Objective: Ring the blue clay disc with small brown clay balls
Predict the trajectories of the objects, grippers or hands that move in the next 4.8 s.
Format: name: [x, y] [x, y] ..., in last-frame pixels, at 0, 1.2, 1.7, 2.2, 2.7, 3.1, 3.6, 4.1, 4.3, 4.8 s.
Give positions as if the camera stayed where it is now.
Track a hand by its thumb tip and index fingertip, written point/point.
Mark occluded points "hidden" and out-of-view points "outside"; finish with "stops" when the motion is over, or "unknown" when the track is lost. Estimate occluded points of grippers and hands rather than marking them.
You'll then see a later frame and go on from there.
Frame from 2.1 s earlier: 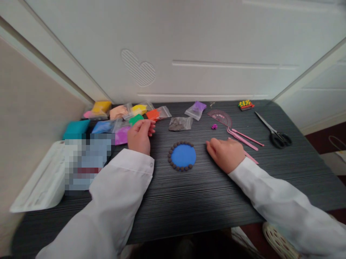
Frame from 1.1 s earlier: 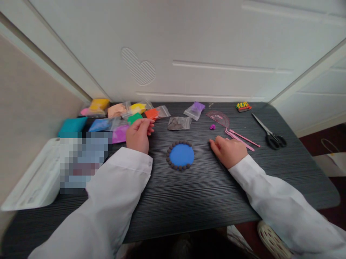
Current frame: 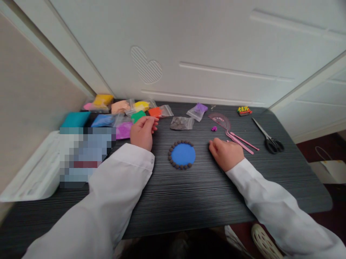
right hand: [211, 143]/[216, 149] [215, 140]/[222, 146] [218, 147]/[226, 154] [213, 151]/[220, 156] [217, 139]/[223, 146] [211, 141]/[216, 146] [208, 142]/[212, 147] [209, 141]/[212, 144] [207, 142]/[211, 144] [211, 138]/[215, 142]

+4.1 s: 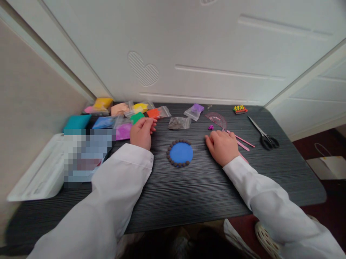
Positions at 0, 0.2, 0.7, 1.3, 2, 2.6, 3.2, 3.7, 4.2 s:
pink plastic clay knife: [243, 157] [243, 157] [243, 157] [243, 157] [243, 157] [229, 144] [219, 141] [216, 142] [215, 142]
right hand: [206, 139]/[210, 143] [204, 140]/[209, 142] [208, 137]/[212, 140] [212, 158]/[213, 156] [224, 146]/[220, 142] [228, 150]/[232, 152] [223, 151]/[220, 146] [222, 157]/[219, 153] [222, 157]/[219, 152]

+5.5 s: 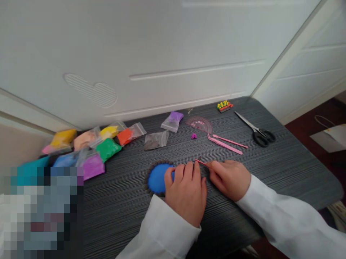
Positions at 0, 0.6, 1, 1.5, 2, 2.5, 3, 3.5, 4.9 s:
pink plastic clay knife: [204, 164] [204, 164] [205, 162] [206, 160] [204, 162] [203, 167] [206, 160] [203, 166] [206, 171]
left hand: [204, 177]/[201, 163] [204, 176]/[200, 163] [204, 177]/[200, 163] [202, 176]/[196, 164] [205, 181]/[199, 167] [204, 182]/[197, 167] [199, 176]/[194, 166] [195, 175]/[197, 172] [199, 175]/[198, 171]
right hand: [212, 172]/[208, 168] [211, 171]/[210, 170] [212, 170]/[210, 168] [214, 167]/[209, 162] [214, 169]/[208, 165] [211, 175]/[205, 170] [214, 168]/[208, 164] [214, 173]/[208, 170] [211, 177]/[212, 177]

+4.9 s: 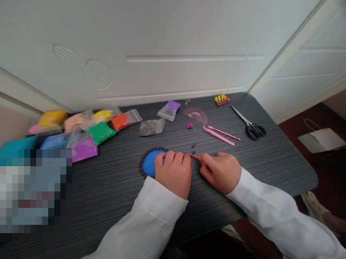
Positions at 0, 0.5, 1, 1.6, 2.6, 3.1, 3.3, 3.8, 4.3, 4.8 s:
pink plastic clay knife: [197, 158] [197, 155] [194, 164] [193, 165] [192, 165] [215, 148] [214, 146] [210, 132] [229, 146] [229, 146]
left hand: [190, 161]/[189, 158] [189, 163]/[186, 157] [187, 165]/[185, 163] [186, 163]/[184, 163] [184, 164]/[183, 165] [179, 162]/[181, 157] [185, 172]/[185, 159] [64, 145]/[72, 126] [104, 127]/[113, 136] [116, 131]/[123, 127]
right hand: [202, 163]/[202, 164] [204, 163]/[200, 159] [200, 173]/[195, 167] [199, 174]/[194, 167] [199, 172]/[195, 168] [220, 159]/[215, 150] [218, 157]/[215, 148] [211, 146]/[207, 137] [191, 134]/[188, 130] [193, 135]/[190, 132]

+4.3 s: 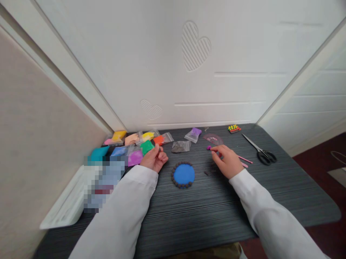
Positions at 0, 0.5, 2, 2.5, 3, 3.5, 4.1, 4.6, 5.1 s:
left hand: [158, 144]/[162, 150] [162, 147]/[166, 144] [166, 151]/[166, 147] [165, 150]/[167, 148] [165, 151]/[166, 151] [165, 150]/[165, 148] [166, 151]/[168, 147] [163, 148]/[165, 151] [164, 151]/[163, 150]

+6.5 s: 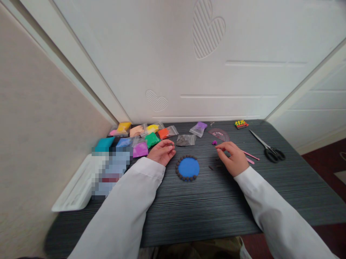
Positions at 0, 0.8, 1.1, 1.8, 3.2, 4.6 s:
left hand: [173, 148]/[170, 142] [172, 145]/[173, 141] [170, 143]/[174, 140] [167, 138]/[167, 149] [184, 159]/[185, 147] [189, 172]/[189, 149]
right hand: [219, 150]/[216, 148] [219, 151]/[216, 148] [218, 151]/[216, 148] [219, 151]/[215, 149] [218, 153]/[215, 149] [215, 167]/[217, 161]

